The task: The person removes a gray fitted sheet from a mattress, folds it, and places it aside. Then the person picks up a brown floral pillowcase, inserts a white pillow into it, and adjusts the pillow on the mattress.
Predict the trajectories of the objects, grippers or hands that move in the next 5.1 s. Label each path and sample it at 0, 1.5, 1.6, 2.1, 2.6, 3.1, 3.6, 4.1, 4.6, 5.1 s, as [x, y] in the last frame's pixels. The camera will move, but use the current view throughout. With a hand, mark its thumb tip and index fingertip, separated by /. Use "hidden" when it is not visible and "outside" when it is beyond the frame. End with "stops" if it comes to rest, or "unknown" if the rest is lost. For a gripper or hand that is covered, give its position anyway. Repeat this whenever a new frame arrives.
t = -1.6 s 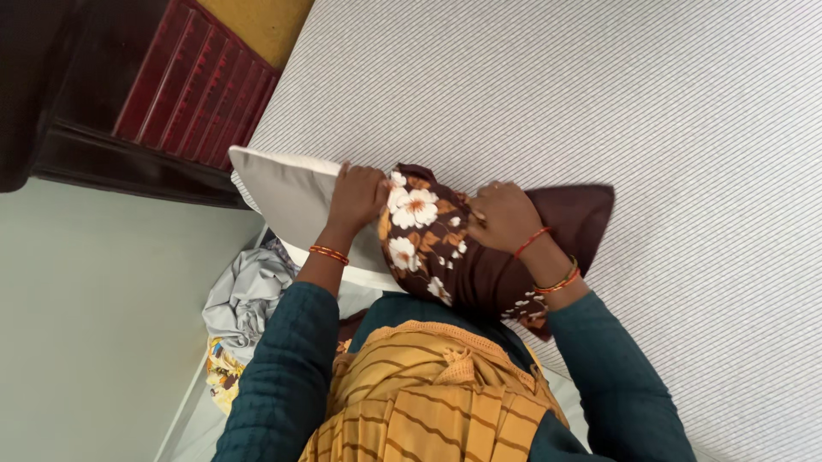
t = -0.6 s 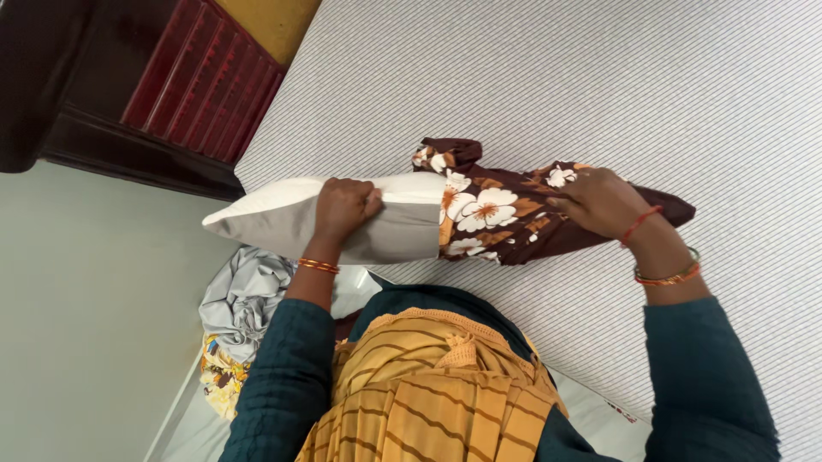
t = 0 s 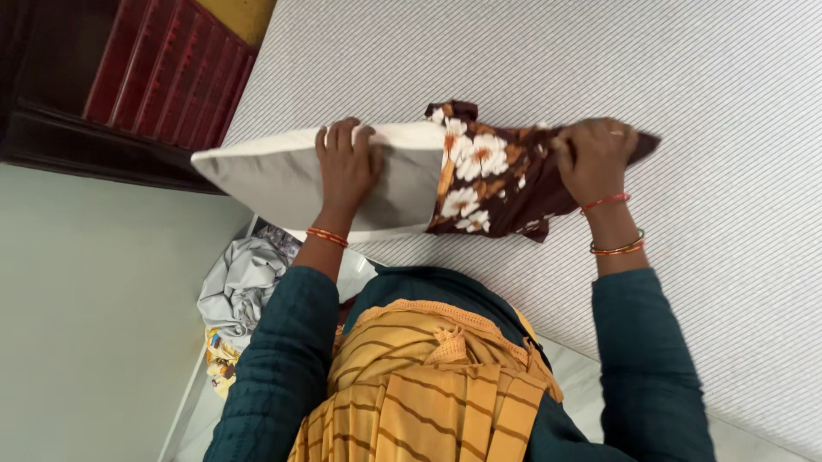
gray and white pillow: [379, 180] [386, 143] [378, 145] [380, 147] [383, 172] [387, 183] [389, 189] [371, 177] [364, 203] [364, 210]
brown floral pillowcase: [520, 173] [488, 164] [474, 185] [473, 203] [490, 217] [491, 230] [480, 228] [483, 184] [507, 161] [517, 175]
left hand: [380, 154]/[370, 138] [379, 190]/[374, 164] [372, 180]/[372, 162] [379, 159]/[374, 155] [362, 176]/[359, 174] [358, 220]/[354, 212] [354, 239]/[351, 228] [358, 138]/[353, 120] [415, 177]/[399, 163] [417, 187]/[393, 188]
right hand: [556, 145]/[569, 145] [434, 208]/[430, 206] [426, 218]/[426, 212] [419, 230]/[428, 226] [485, 282]/[485, 281] [492, 174]/[493, 173] [482, 176]/[506, 172] [465, 168]/[455, 144] [464, 190]/[481, 159] [475, 153]/[492, 157]

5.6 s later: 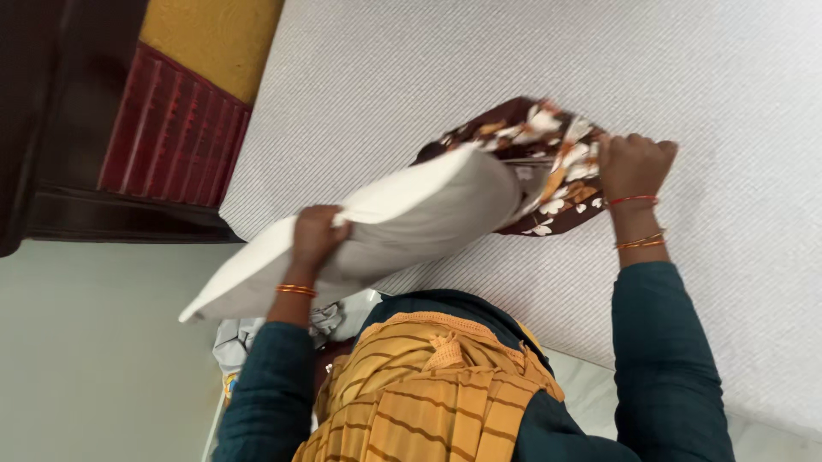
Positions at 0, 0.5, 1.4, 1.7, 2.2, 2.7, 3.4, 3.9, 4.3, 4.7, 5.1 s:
gray and white pillow: [360, 234] [368, 169] [363, 152] [359, 149] [369, 158] [364, 164] [327, 273] [290, 326] [271, 352] [266, 384] [279, 383]
brown floral pillowcase: [546, 164] [536, 177] [561, 206] [565, 190] stops
left hand: [355, 216]/[347, 207] [367, 194]/[352, 164] [358, 248]/[364, 224] [320, 242]/[314, 219] [295, 248]/[264, 256] [292, 271]/[280, 271] [268, 404]/[272, 399] outside/[264, 456] outside outside [272, 425]/[269, 419]
right hand: [598, 139]/[606, 161] [551, 187]/[576, 161] [567, 256]/[573, 259] [520, 193]/[528, 194] [469, 148]/[501, 132] [460, 156]/[478, 149] [370, 246]/[391, 225] [285, 297]/[303, 279] [248, 322]/[264, 303] [280, 348]/[283, 324] [315, 360]/[297, 352]

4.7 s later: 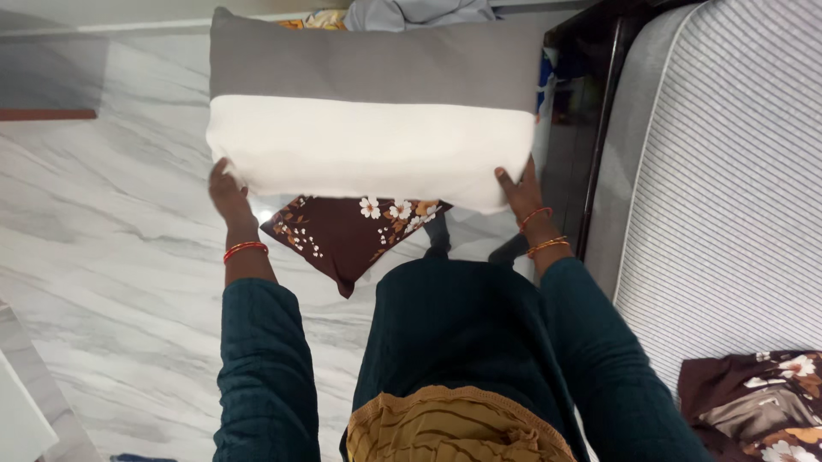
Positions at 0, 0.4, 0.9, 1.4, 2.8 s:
brown floral pillowcase: [758, 411] [758, 411] [758, 411] [758, 411] [667, 293]
left hand: [232, 175]/[229, 158] [367, 178]/[364, 162] [486, 214]/[486, 200] [637, 299]/[639, 288] [652, 253]/[657, 217]
right hand: [497, 171]/[519, 150] [471, 201]/[473, 172] [535, 237]/[538, 217] [699, 334]/[720, 325] [630, 356]/[640, 328]

